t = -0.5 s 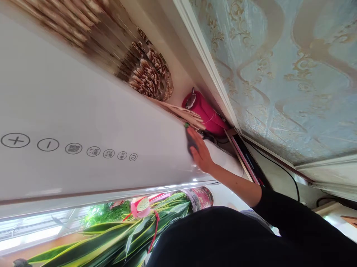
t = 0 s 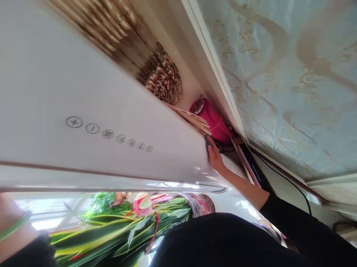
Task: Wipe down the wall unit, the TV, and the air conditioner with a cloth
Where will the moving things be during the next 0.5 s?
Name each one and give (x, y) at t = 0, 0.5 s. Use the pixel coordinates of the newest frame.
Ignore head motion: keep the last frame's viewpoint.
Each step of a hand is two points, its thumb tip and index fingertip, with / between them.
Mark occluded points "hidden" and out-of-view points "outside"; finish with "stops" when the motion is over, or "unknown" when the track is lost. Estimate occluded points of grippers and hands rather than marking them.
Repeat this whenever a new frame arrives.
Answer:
dark gray and green cloth: (208, 145) (149, 156)
right hand: (209, 146)/(206, 136) (154, 186)/(131, 171)

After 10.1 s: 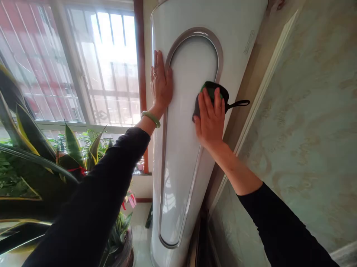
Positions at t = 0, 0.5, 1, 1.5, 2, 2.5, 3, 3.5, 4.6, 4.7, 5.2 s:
dark gray and green cloth: (211, 99) (206, 70) (189, 147) (202, 62) (196, 58) (190, 59) (192, 55) (186, 62) (203, 55) (206, 64) (196, 119)
left hand: (169, 66)/(160, 44) (169, 67)/(160, 50) (172, 65)/(165, 45) (172, 70)/(163, 45) (170, 70)/(163, 49) (167, 72)/(165, 51) (168, 73)/(166, 52) (168, 74)/(165, 55) (168, 73)/(165, 49) stops
right hand: (195, 116)/(197, 92) (185, 94)/(189, 62) (172, 156)/(183, 137) (179, 76)/(194, 42) (179, 74)/(187, 48) (182, 72)/(182, 50) (179, 67)/(189, 45) (180, 80)/(179, 63) (188, 76)/(204, 50) (191, 83)/(205, 61) (186, 132)/(198, 114)

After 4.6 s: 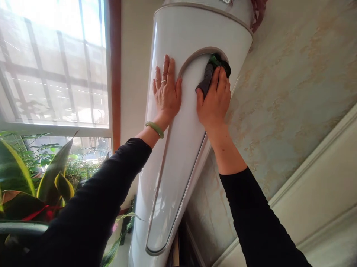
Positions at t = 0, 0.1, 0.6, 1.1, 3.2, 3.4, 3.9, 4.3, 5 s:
dark gray and green cloth: (214, 72) (213, 80) (199, 126) (216, 82) (192, 219) (197, 222) (194, 160) (206, 113) (214, 91)
left hand: (179, 79)/(178, 54) (179, 79)/(177, 53) (180, 78)/(177, 53) (178, 71)/(173, 58) (174, 71)/(172, 65) (175, 71)/(171, 57) (178, 76)/(170, 56) (179, 77)/(175, 54) (179, 78)/(175, 54)
right hand: (197, 87)/(212, 67) (198, 93)/(210, 76) (190, 138)/(200, 122) (205, 94)/(218, 77) (189, 225)/(190, 225) (197, 208)/(196, 213) (183, 162)/(188, 156) (195, 114)/(203, 102) (201, 96)/(213, 87)

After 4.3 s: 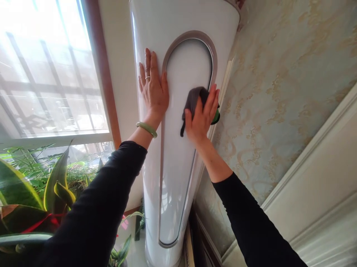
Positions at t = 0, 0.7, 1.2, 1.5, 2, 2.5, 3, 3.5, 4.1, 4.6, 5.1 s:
dark gray and green cloth: (199, 105) (204, 80) (186, 78) (201, 94) (195, 106) (197, 108) (197, 71) (182, 62) (183, 62) (174, 123) (176, 85)
left hand: (164, 71)/(156, 47) (164, 72)/(156, 47) (163, 72)/(157, 48) (163, 73)/(157, 49) (163, 74)/(157, 51) (163, 73)/(157, 51) (164, 73)/(157, 51) (163, 74)/(157, 51) (159, 72)/(156, 50) (156, 71)/(155, 48) (149, 71)/(153, 53)
right hand: (187, 108)/(194, 94) (191, 88)/(202, 77) (174, 93)/(170, 75) (193, 108)/(189, 95) (181, 117)/(186, 116) (185, 116)/(192, 97) (174, 86)/(187, 67) (169, 82)/(171, 68) (169, 80)/(172, 52) (170, 138)/(161, 123) (165, 105)/(164, 80)

